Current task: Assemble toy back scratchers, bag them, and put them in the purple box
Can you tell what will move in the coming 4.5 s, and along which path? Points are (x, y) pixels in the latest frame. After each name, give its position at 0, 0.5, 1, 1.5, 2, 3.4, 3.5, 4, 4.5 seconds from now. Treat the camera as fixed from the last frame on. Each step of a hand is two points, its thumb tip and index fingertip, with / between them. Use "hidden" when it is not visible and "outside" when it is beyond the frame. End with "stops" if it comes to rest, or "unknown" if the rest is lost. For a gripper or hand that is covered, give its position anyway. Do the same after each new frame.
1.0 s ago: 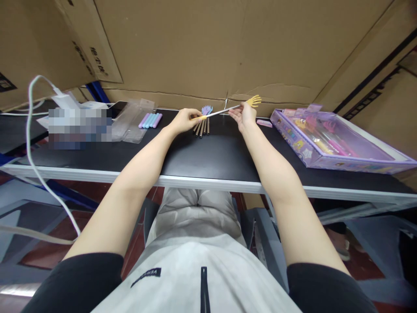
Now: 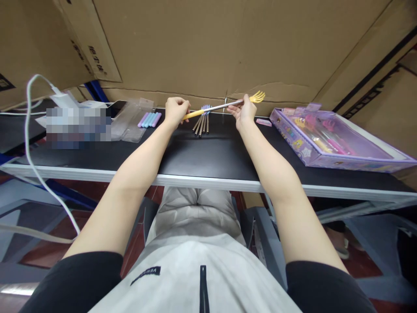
back scratcher with yellow claw and metal rod: (231, 103) (232, 102) (226, 107) (226, 104) (226, 105) (223, 107) (223, 108) (234, 102) (229, 103)
yellow handle grip: (193, 114) (194, 114) (197, 114) (195, 110) (197, 111) (203, 113) (204, 113) (217, 111) (213, 113)
left hand: (189, 103)/(189, 106) (192, 105)/(191, 110) (197, 104)/(194, 109) (190, 86)/(190, 101) (194, 86)/(194, 102) (201, 91)/(200, 106) (202, 95)/(201, 107) (217, 107)/(210, 118) (215, 112)/(204, 120)
right hand: (244, 84)/(238, 97) (243, 88)/(236, 96) (234, 90)/(228, 101) (239, 87)/(232, 99) (234, 86)/(228, 99) (219, 92)/(214, 105) (220, 92)/(215, 105) (233, 87)/(225, 99) (224, 88)/(217, 103)

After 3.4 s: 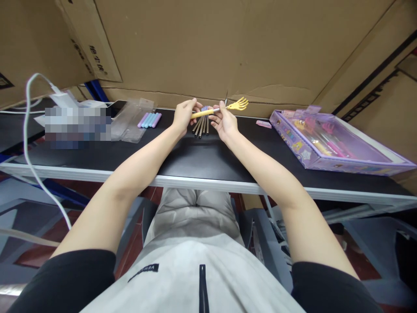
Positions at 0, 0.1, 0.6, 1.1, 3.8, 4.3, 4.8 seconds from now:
back scratcher with yellow claw and metal rod: (223, 109) (223, 109) (233, 104) (229, 104) (223, 126) (221, 127) (224, 119)
yellow handle grip: (203, 114) (204, 114) (217, 112) (213, 114) (223, 135) (220, 135) (212, 130)
left hand: (201, 92)/(200, 107) (202, 96)/(201, 108) (217, 108)/(210, 119) (215, 113)/(204, 121) unknown
right hand: (219, 93)/(214, 106) (220, 94)/(215, 106) (233, 88)/(225, 101) (224, 89)/(217, 104) (223, 128)/(223, 127) (223, 129)/(216, 128) (225, 121)/(217, 121)

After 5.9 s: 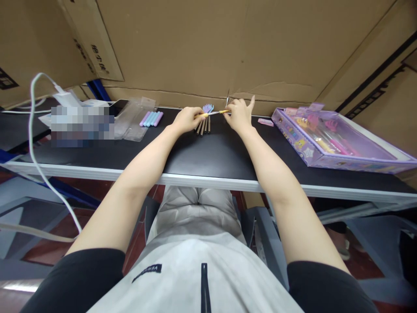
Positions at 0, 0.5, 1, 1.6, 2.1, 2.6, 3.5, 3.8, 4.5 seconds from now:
back scratcher with yellow claw and metal rod: (219, 112) (218, 110) (217, 106) (219, 106) (219, 107) (219, 107) (232, 103) (225, 103) (215, 105)
yellow handle grip: (201, 116) (201, 116) (203, 115) (203, 116) (203, 116) (203, 116) (186, 111) (177, 111) (195, 110)
left hand: (204, 118)/(204, 117) (207, 116)/(203, 121) (208, 114)/(204, 117) (208, 117)/(206, 118) (207, 116)/(206, 118) (208, 116)/(206, 119) (192, 111)/(191, 114) (182, 111)/(181, 113) (199, 110)/(199, 113)
right hand: (225, 111)/(222, 112) (229, 107)/(224, 101) (220, 99)/(219, 87) (221, 95)/(225, 102) (216, 99)/(222, 105) (219, 101)/(223, 105) (270, 87)/(265, 98) (268, 91)/(265, 99) (217, 94)/(222, 104)

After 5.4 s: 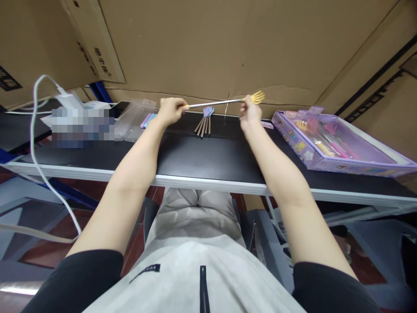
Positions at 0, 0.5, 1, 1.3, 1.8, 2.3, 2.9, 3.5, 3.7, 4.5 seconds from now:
back scratcher with yellow claw and metal rod: (220, 102) (216, 108) (225, 101) (224, 101) (219, 109) (215, 121) (204, 117) (209, 118) (217, 120) (223, 123)
yellow handle grip: (181, 108) (196, 113) (176, 106) (173, 105) (203, 117) (204, 134) (202, 128) (214, 127) (220, 129) (225, 132)
left hand: (185, 108)/(186, 109) (201, 112)/(202, 116) (181, 107)/(182, 108) (178, 106)/(180, 108) (206, 117)/(206, 120) (213, 121)/(209, 126) (203, 116)/(202, 123) (206, 123)/(210, 126) (203, 122)/(207, 125) (189, 128)/(192, 127)
right hand: (247, 96)/(246, 101) (214, 96)/(220, 107) (267, 93)/(266, 98) (269, 92)/(265, 97) (219, 96)/(224, 109) (215, 109)/(217, 116) (203, 122)/(201, 119) (208, 121)/(207, 121) (215, 121)/(216, 121) (223, 127)/(221, 126)

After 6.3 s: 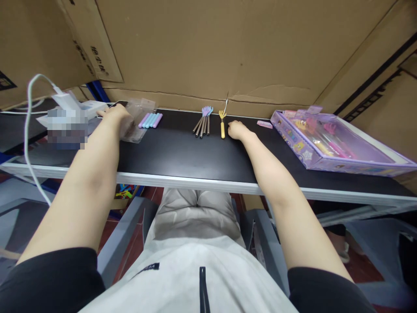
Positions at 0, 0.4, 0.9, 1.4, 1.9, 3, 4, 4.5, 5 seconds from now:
clear plastic bag: (136, 116) (134, 111) (157, 76) (173, 89) (181, 103) (179, 109) (172, 116) stops
left hand: (143, 123)/(128, 110) (126, 114)/(124, 101) (151, 87)/(150, 72) (175, 94)/(168, 81) (176, 93)/(173, 85) (172, 95)/(170, 102) (190, 121)/(197, 120) (195, 127)/(201, 126) (193, 127)/(195, 126)
right hand: (230, 129)/(228, 128) (230, 129)/(228, 127) (230, 129)/(228, 128) (200, 117)/(201, 116) (206, 123)/(207, 118) (214, 119)/(213, 118) (203, 123)/(204, 114) (203, 123)/(202, 125) (205, 123)/(203, 124)

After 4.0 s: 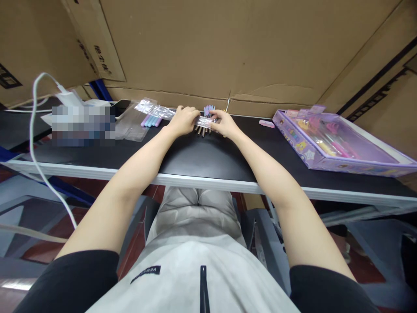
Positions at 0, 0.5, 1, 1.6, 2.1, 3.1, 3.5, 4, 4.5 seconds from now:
back scratcher with yellow claw and metal rod: hidden hidden hidden (224, 122) (228, 120) (221, 119) (218, 118) (208, 119) (199, 121)
yellow handle grip: hidden hidden hidden (230, 131) (235, 124) (233, 118) (232, 116) (222, 117) (214, 120)
left hand: (193, 120)/(199, 119) (198, 126)/(203, 124) (195, 126)/(197, 125) (186, 123)/(188, 123) (184, 124)/(187, 123) (181, 122)/(182, 120) (182, 122)/(184, 120) (187, 123)/(188, 120) (188, 122)/(189, 122)
right hand: (205, 122)/(206, 113) (205, 122)/(204, 124) (207, 122)/(205, 123) (227, 129)/(227, 127) (234, 127)/(236, 122) unknown

